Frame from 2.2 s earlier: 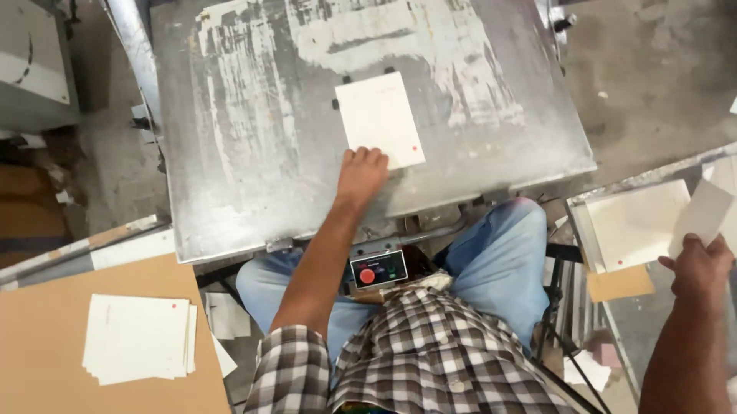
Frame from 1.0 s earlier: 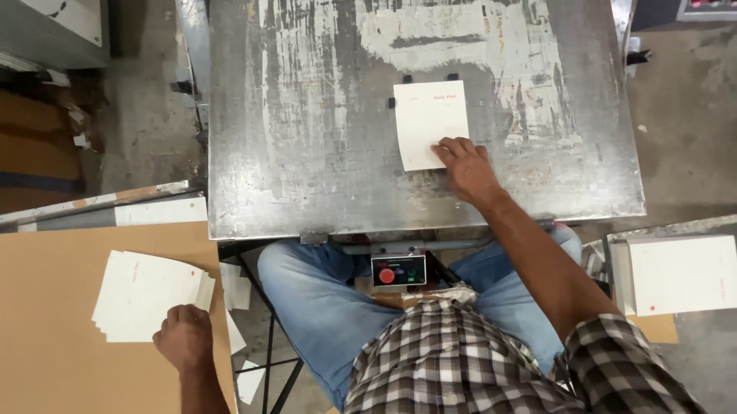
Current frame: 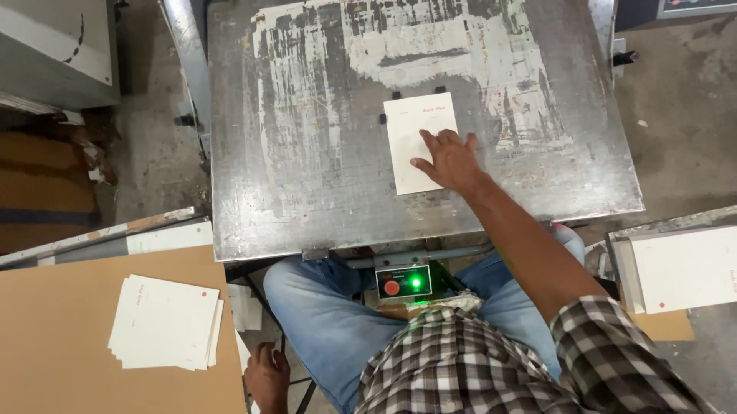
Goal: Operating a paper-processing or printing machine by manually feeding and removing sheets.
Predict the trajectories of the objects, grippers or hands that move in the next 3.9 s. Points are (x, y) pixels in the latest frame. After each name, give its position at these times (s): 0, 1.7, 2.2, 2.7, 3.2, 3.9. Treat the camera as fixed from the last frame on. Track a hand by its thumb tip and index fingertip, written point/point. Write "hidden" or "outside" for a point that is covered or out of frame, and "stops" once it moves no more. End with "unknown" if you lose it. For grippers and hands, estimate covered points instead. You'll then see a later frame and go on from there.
white printed paper sheet: (421, 141) hidden (403, 105) (411, 142) (138, 263) (170, 331)
white printed paper sheet: (689, 269) (712, 271) (674, 257) (646, 116) (419, 143) (416, 143)
left hand: (275, 351)/(272, 344) (292, 287)/(297, 272) (405, 172)/(407, 156) (403, 181)/(405, 178) (123, 306)/(132, 312) (212, 340)/(203, 336)
right hand: (414, 161)/(425, 131) (656, 288)/(672, 275) (647, 272)/(647, 261) (624, 185)/(605, 169) (449, 180)/(431, 162) (451, 178)/(431, 162)

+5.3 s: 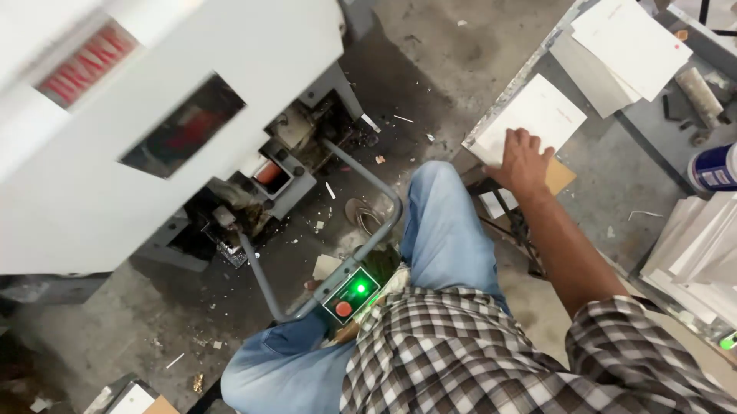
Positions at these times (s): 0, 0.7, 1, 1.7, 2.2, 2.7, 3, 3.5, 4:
white printed paper sheet: hidden hidden hidden (248, 203) (225, 265) outside outside outside outside
white printed paper sheet: (531, 124) (535, 128) (528, 134) (545, 119) (296, 176) (231, 227) (226, 225) (232, 225) (225, 222)
right hand: (483, 170)/(506, 131) (511, 174)/(516, 140) (512, 176)/(513, 152) (546, 134)/(542, 133) (363, 181)/(345, 168) (307, 218)/(281, 216) (300, 214)/(278, 213) (300, 235)/(280, 210) (261, 219)/(253, 183)

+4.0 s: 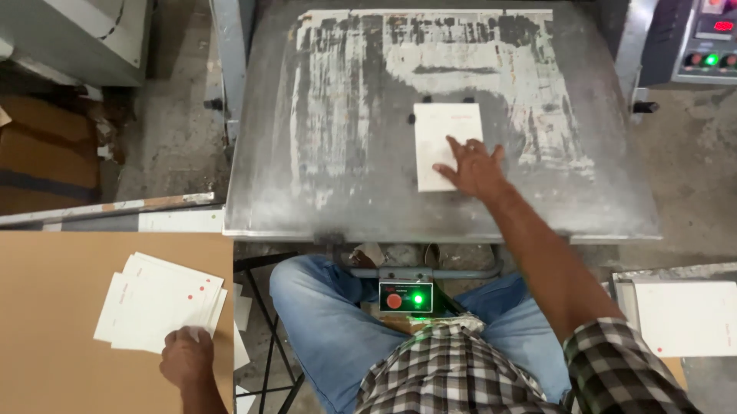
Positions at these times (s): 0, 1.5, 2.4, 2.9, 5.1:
white printed paper sheet: (448, 146) hidden (419, 156) (414, 185) hidden
white printed paper sheet: (691, 319) (696, 317) (706, 318) (649, 194) hidden
left hand: (203, 332)/(193, 336) (245, 287)/(245, 281) (418, 203)/(417, 182) (385, 202)/(398, 194) unknown
right hand: (435, 166)/(449, 137) (627, 328)/(651, 313) (658, 319)/(661, 302) (611, 238)/(618, 215) (491, 175)/(506, 152)

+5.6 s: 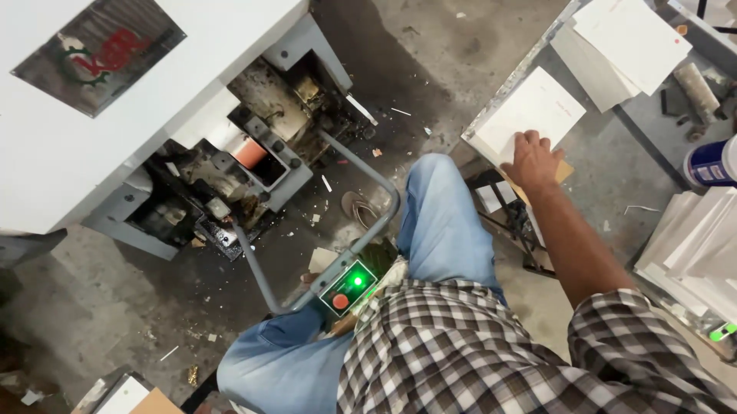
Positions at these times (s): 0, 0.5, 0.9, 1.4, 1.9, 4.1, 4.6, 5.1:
white printed paper sheet: hidden hidden (159, 88) (253, 175) (247, 186) hidden hidden hidden
white printed paper sheet: (530, 118) (534, 124) (533, 122) (541, 108) (372, 64) hidden hidden hidden
white printed paper sheet: hidden hidden hidden (491, 156) (491, 156) (531, 118) (538, 123) (533, 123)
right hand: (500, 170)/(522, 133) (512, 169)/(519, 137) (520, 162)/(525, 138) (530, 133)/(526, 132) (405, 94)/(409, 74) (475, 156)/(496, 118) (514, 167)/(528, 126) (512, 167)/(522, 135)

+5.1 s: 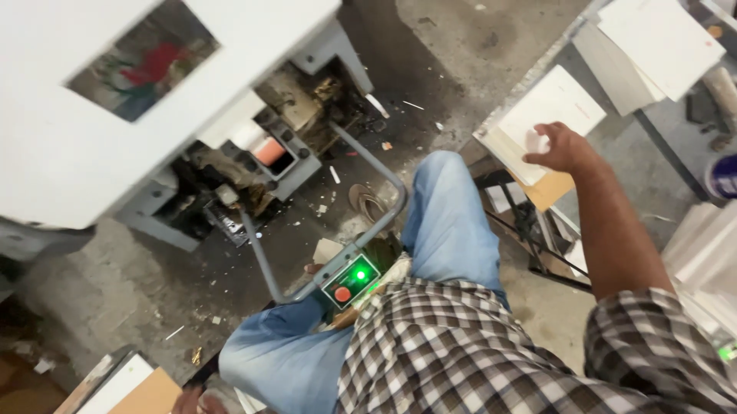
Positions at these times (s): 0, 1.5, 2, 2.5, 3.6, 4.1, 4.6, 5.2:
white printed paper sheet: (549, 117) (264, 170) (245, 171) (248, 175) hidden hidden hidden (228, 164)
white printed paper sheet: hidden (511, 146) (511, 146) (511, 146) (557, 106) (560, 109) (550, 118) (561, 103)
left hand: (215, 398)/(210, 388) outside outside outside unknown
right hand: (524, 161)/(537, 129) (322, 192)/(295, 180) (308, 182)/(280, 176) (293, 205)/(279, 170) (484, 139)/(509, 98) (530, 153)/(549, 113) (526, 159)/(539, 128) (559, 133)/(552, 126)

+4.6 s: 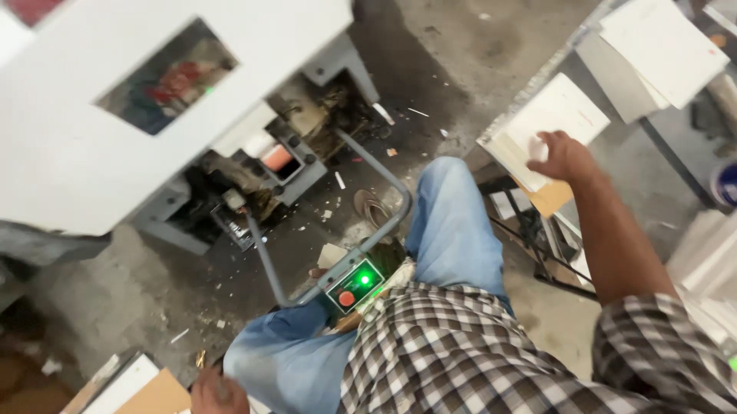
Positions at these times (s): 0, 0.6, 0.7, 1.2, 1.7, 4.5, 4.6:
white printed paper sheet: hidden (251, 161) (262, 170) (245, 224) outside hidden hidden
white printed paper sheet: (553, 124) (564, 109) (567, 110) (364, 157) (250, 187) hidden hidden
white printed paper sheet: hidden (497, 168) (497, 168) (497, 168) (497, 168) (559, 125) (556, 127)
right hand: (530, 165)/(542, 135) (563, 139)/(555, 132) (569, 128)/(564, 118) (393, 133)/(385, 114) (319, 193)/(292, 186) (534, 170)/(547, 131) (534, 170)/(545, 135)

